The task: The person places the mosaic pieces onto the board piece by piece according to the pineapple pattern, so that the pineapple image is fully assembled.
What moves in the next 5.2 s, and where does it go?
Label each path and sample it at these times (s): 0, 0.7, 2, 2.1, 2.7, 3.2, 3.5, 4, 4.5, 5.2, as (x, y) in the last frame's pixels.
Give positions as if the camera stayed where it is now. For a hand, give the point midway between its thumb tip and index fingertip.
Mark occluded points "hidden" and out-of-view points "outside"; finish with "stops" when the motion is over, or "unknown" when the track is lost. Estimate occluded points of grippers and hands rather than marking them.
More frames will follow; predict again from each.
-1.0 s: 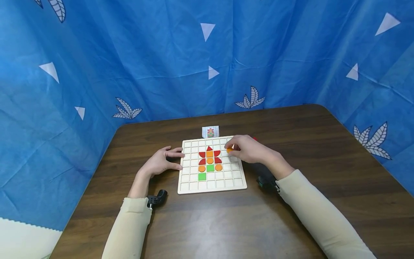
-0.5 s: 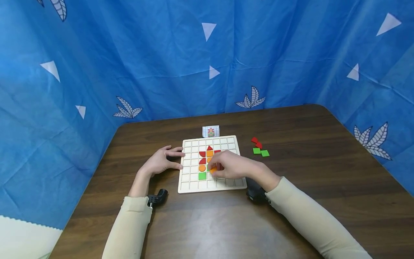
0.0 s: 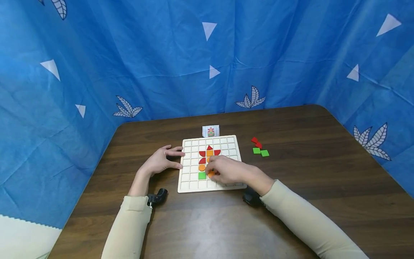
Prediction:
green square piece: (265, 153) (265, 153) (265, 153) (265, 153) (265, 153) (253, 152) (241, 155) (223, 162) (221, 173) (219, 174)
right hand: (207, 179) (214, 175) (264, 153) (265, 154) (267, 155) (255, 156) (242, 158) (224, 166) (222, 176) (222, 177)

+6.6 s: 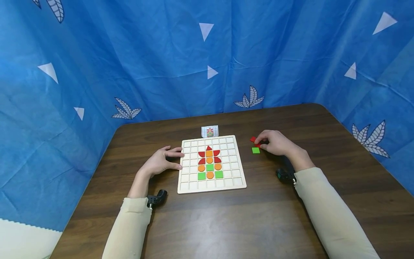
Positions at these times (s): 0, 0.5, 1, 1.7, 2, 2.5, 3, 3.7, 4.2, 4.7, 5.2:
red quarter-circle piece: (258, 145) (260, 146) (262, 148) (262, 147) (254, 144) (227, 157) (209, 175) (204, 181) (202, 183) stops
right hand: (259, 146) (260, 148) (264, 149) (263, 149) (252, 147) (225, 161) (204, 179) (204, 187) (202, 190) (202, 189) (206, 187)

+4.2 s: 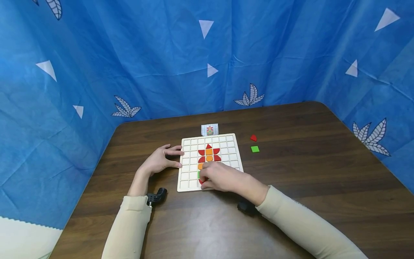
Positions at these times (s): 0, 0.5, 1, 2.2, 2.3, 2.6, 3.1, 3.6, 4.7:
green square piece: (255, 149) (255, 149) (255, 149) (255, 149) (255, 149) (255, 149) (243, 152) (226, 164) (211, 180)
right hand: (202, 188) (202, 187) (206, 186) (255, 150) (255, 151) (254, 151) (243, 155) (225, 166) (209, 184)

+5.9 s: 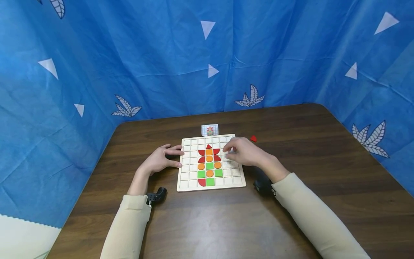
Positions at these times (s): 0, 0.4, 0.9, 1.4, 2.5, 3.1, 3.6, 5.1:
red quarter-circle piece: (254, 138) (253, 138) (253, 139) (254, 141) (239, 149) (222, 167) (218, 178) (218, 182)
right hand: (224, 156) (237, 142) (249, 139) (253, 142) (237, 152) (219, 172) (217, 183) (218, 185)

